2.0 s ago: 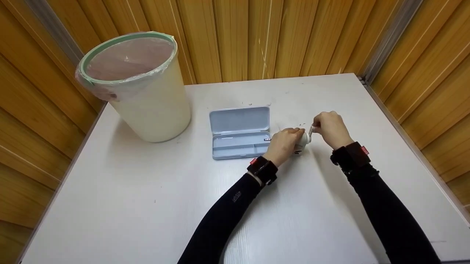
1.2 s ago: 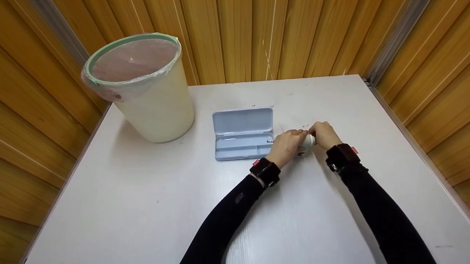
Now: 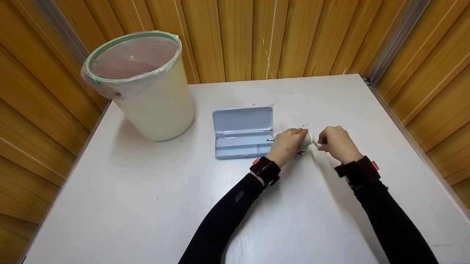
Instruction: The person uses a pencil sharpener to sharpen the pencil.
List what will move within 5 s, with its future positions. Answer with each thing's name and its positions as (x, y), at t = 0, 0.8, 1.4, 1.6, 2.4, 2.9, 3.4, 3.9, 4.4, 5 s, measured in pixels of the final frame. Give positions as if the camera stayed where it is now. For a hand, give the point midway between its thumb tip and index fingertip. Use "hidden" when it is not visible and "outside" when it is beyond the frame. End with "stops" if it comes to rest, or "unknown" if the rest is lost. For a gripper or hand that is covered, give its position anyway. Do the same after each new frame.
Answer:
right hand: (322, 149) (317, 127) (314, 137) (315, 145) (324, 155) (323, 140) (317, 129) (315, 132) (315, 149) (317, 157)

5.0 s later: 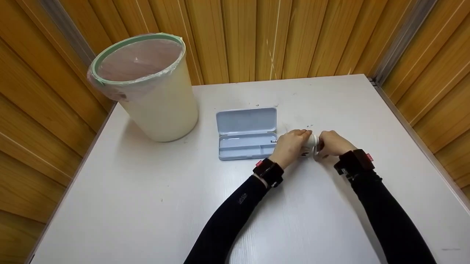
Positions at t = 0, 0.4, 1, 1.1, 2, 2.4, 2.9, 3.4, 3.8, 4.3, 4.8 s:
right hand: (321, 158) (325, 160) (328, 154) (328, 152) (323, 132) (321, 128) (318, 140) (320, 156) (326, 159) (326, 138) (319, 135)

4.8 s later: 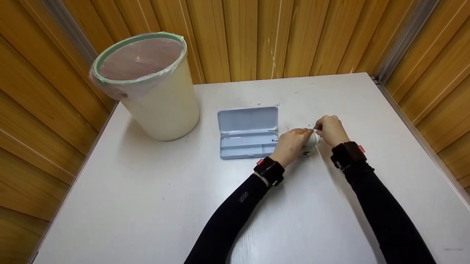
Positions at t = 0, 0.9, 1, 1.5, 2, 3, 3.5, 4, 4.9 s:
dark red pencil: (275, 141) (275, 141) (275, 141) (287, 140) (286, 140) (251, 136) (240, 134) (241, 134) (240, 143)
left hand: (314, 142) (313, 135) (312, 135) (293, 145) (291, 145) (252, 141) (242, 139) (243, 139) (239, 140)
right hand: (321, 134) (312, 140) (310, 139) (307, 143) (305, 144) (305, 143) (304, 144) (304, 145) (272, 142)

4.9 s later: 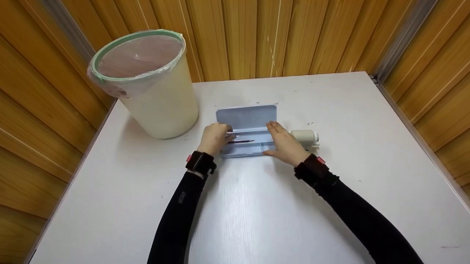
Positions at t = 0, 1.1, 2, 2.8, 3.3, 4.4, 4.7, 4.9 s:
white hand-crank pencil sharpener: (304, 140) (304, 140) (298, 142) (296, 140) (286, 141) (284, 141) stops
dark red pencil: (239, 142) (225, 149) stops
light blue pencil case: (248, 131) (237, 140) stops
left hand: (237, 139) (221, 160) (255, 141) (275, 143) (282, 149) stops
right hand: (271, 140) (263, 155) (299, 137) (301, 141) (290, 142) stops

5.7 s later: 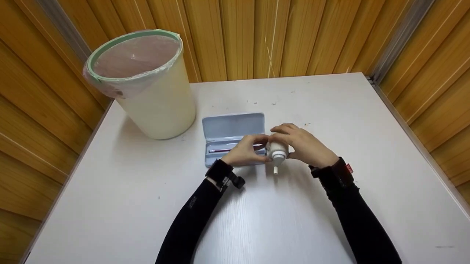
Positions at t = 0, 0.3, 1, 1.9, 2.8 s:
white hand-crank pencil sharpener: (278, 149) (276, 149) (277, 138) (263, 129) (259, 129)
clear plastic shavings drawer: hidden hidden (281, 150) (286, 136) (286, 103)
left hand: (278, 153) (275, 148) (277, 143) (265, 136) (260, 134)
right hand: (279, 153) (278, 153) (281, 140) (292, 139) (294, 107)

